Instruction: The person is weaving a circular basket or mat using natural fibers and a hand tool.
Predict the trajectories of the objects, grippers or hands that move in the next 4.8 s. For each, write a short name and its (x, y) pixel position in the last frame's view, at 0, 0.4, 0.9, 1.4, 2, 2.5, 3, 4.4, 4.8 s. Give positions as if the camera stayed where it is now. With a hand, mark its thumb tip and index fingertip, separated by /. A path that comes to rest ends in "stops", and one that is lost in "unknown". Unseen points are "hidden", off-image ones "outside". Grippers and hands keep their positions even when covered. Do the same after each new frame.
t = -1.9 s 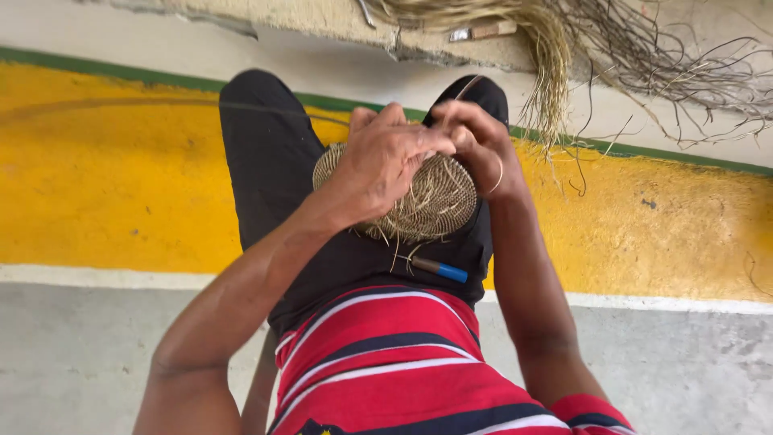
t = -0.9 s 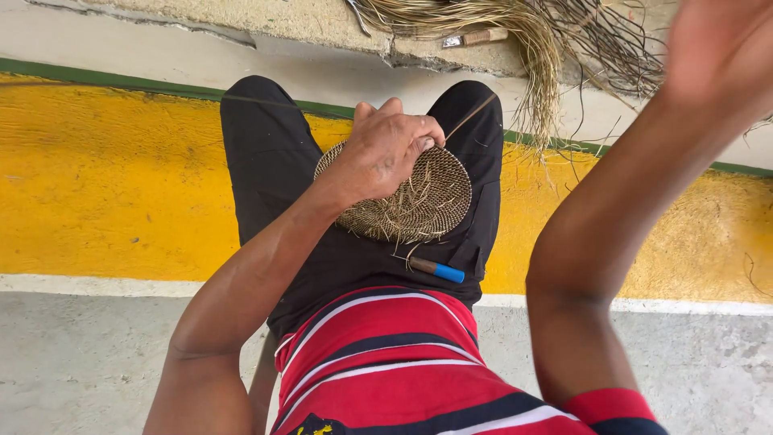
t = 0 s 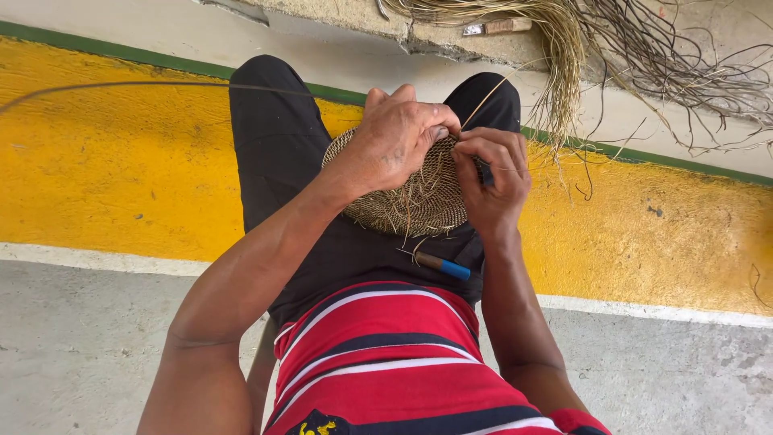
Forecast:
round woven fiber mat: (397, 181) (396, 182) (402, 181) (411, 189) (407, 182) (412, 183) (412, 172) (398, 175) (395, 176)
pale weaving fiber strand: (489, 94) (494, 98) (505, 93) (500, 281) (493, 234) (509, 155) (528, 63) (496, 90) (494, 83)
left hand: (446, 132)/(455, 137) (446, 137)/(459, 137) (444, 140)/(462, 134) (445, 172)/(469, 167) (450, 157)/(462, 154) (452, 162)/(466, 166) (447, 134)/(453, 133) (448, 136)/(463, 125) (448, 139)/(442, 141)
right hand: (456, 149)/(465, 146) (456, 150)/(462, 146) (456, 152)/(462, 146) (466, 172)/(455, 161) (469, 145)/(469, 134) unknown

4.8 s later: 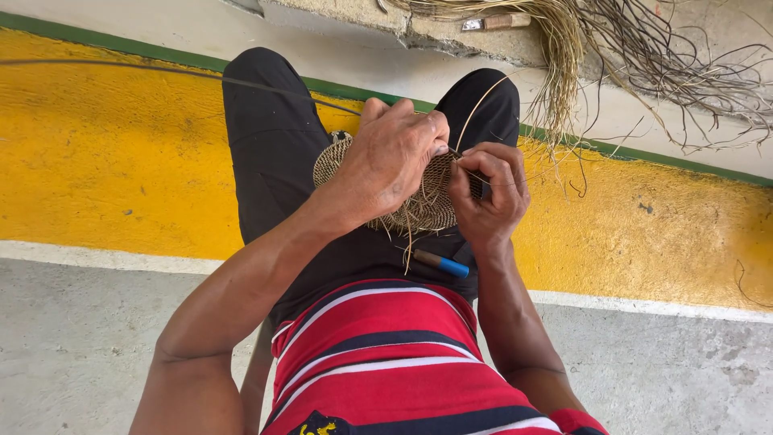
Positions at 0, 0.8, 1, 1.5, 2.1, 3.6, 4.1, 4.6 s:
round woven fiber mat: (390, 182) (400, 191) (404, 199) (393, 223) (420, 225) (406, 182) stops
pale weaving fiber strand: (492, 89) (509, 87) (498, 114) (516, 304) (458, 314) (483, 148) (476, 150) (490, 101)
left hand: (445, 146)/(439, 148) (446, 164)/(441, 161) (436, 182)/(442, 174) (422, 270)/(403, 258) (436, 220)/(444, 210) (448, 151)/(452, 152) (453, 150)/(454, 152) (446, 145)/(456, 142)
right hand: (455, 164)/(464, 162) (449, 180)/(461, 177) (450, 192)/(462, 189) (435, 262)/(451, 246) (461, 217)/(454, 203) (481, 119)/(487, 104) (495, 69)/(487, 72) (546, 11)/(534, 41)

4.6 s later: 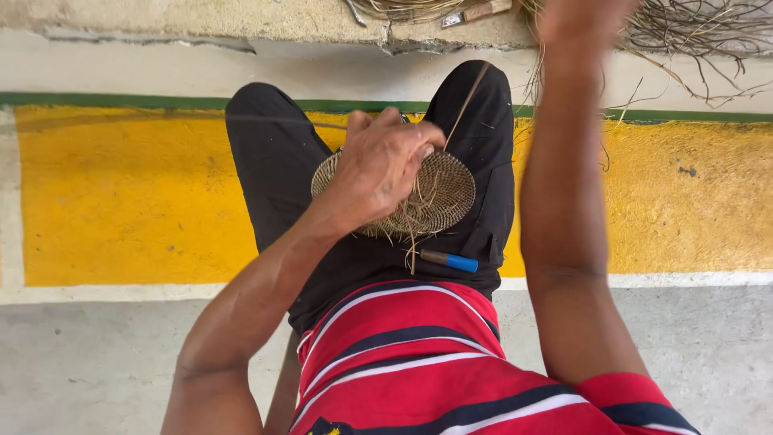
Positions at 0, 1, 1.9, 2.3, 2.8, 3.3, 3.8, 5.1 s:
round woven fiber mat: (394, 191) (389, 189) (396, 201) (396, 210) (398, 197) (393, 193) (394, 188) (388, 189)
pale weaving fiber strand: (470, 97) (472, 80) (543, 230) (551, 223) (504, 193) (480, 172) (448, 103) (458, 91)
left hand: (431, 147)/(441, 143) (423, 142)/(441, 137) (427, 173)/(458, 151) (426, 198)/(464, 173) (427, 179)/(455, 164) (424, 163)/(446, 153) (432, 159)/(446, 160) (415, 141)/(434, 137)
right hand: outside/(501, 30) (442, 157)/(452, 154) (461, 164)/(454, 156) (452, 197)/(448, 187) (455, 155)/(457, 151) (454, 117)/(442, 106) (468, 13)/(475, 50) (449, 146)/(457, 144)

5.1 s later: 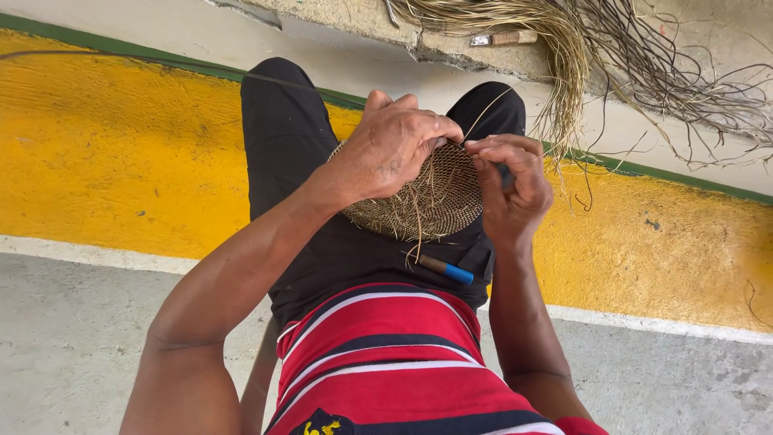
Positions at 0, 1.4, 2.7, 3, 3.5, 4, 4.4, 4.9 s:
round woven fiber mat: (405, 186) (416, 221) (431, 192) (427, 189) (417, 182) (413, 185) (410, 185) (425, 211)
pale weaving fiber strand: (494, 101) (476, 225) (500, 159) (509, 137) (498, 89) (531, 86) (514, 106) (474, 270)
left hand: (440, 143)/(459, 143) (431, 224)/(469, 205) (444, 155)/(455, 139) (430, 148)/(454, 142) (428, 146)/(454, 134) (437, 147)/(455, 136) (435, 150)/(455, 139) (429, 195)/(461, 186)
right hand: (473, 154)/(484, 153) (492, 155)/(484, 147) unknown

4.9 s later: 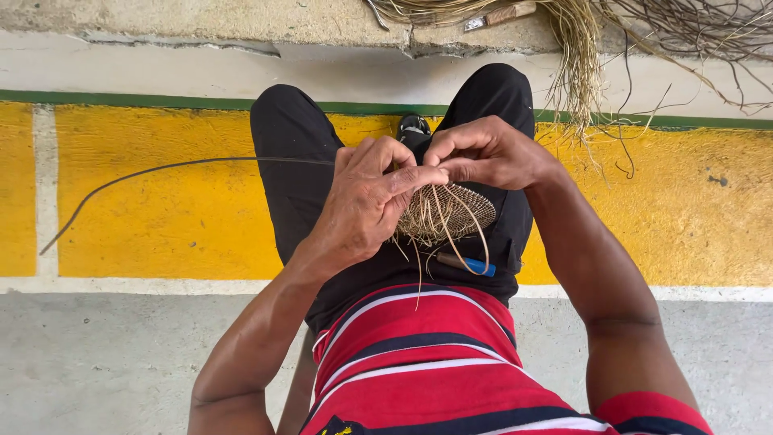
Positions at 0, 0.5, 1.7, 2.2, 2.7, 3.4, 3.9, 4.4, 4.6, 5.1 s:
round woven fiber mat: (419, 209) (420, 203) (412, 187) (409, 189) (406, 186) (401, 215) (408, 235) (408, 206) stops
pale weaving fiber strand: (481, 260) (443, 135) (443, 57) (502, 77) (482, 85) (477, 279) (499, 313) (516, 210) (490, 222) (509, 182)
left hand: (418, 192)/(445, 179) (427, 172)/(449, 162) (416, 142)/(432, 133) (418, 140)/(434, 131) (418, 149)/(433, 136) (429, 244)/(397, 221) (423, 244)/(419, 228) (427, 175)/(429, 165) (433, 179)/(436, 168) (442, 174)/(440, 171)
right hand: (441, 176)/(430, 168) (473, 91)/(459, 89) (454, 140)/(470, 122) (436, 149)/(441, 143) (435, 162)/(438, 152) (439, 243)/(442, 225) (452, 246)/(457, 229) (454, 151)/(437, 146) (450, 178)/(440, 163) (460, 158)/(443, 152)

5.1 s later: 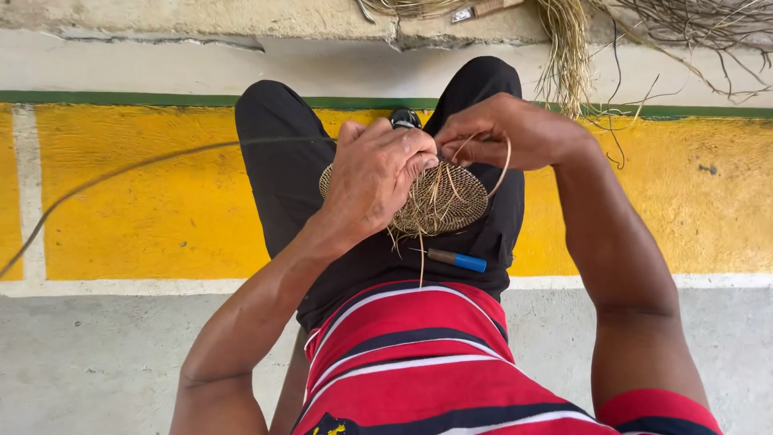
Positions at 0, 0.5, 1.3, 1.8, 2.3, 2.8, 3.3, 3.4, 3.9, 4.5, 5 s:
round woven fiber mat: (403, 193) (402, 187) (410, 185) (416, 192) (415, 190) (406, 185) (404, 188) (403, 189) (397, 167) (401, 180) (402, 183)
blue-handled awl: (455, 259) (455, 259) (455, 259) (455, 259) (455, 259) (455, 259) (455, 259) (455, 259) (450, 269) (452, 225) (454, 239)
pale weaving fiber strand: (504, 169) (482, 116) (465, 146) (449, 122) (463, 101) (474, 76) (488, 62) (490, 57) (458, 108) (491, 154) (500, 184)
left hand: (435, 162)/(433, 158) (437, 149)/(433, 149) (431, 143)/(442, 135) (440, 151)/(458, 150) (434, 144)/(453, 146) (423, 123)/(429, 108) (434, 159)/(434, 142) (436, 164)/(436, 145) (406, 147)/(404, 125) (429, 177)/(430, 159) (429, 185)/(432, 164)
right hand: (453, 146)/(436, 141) (465, 91)/(457, 84) (453, 117)/(489, 144) (465, 72)/(478, 101) (452, 90)/(458, 107) outside/(525, 16) (452, 156)/(462, 141) (450, 159)/(460, 150) (445, 274)/(446, 252) (445, 217)/(440, 185) (454, 221)/(438, 194)

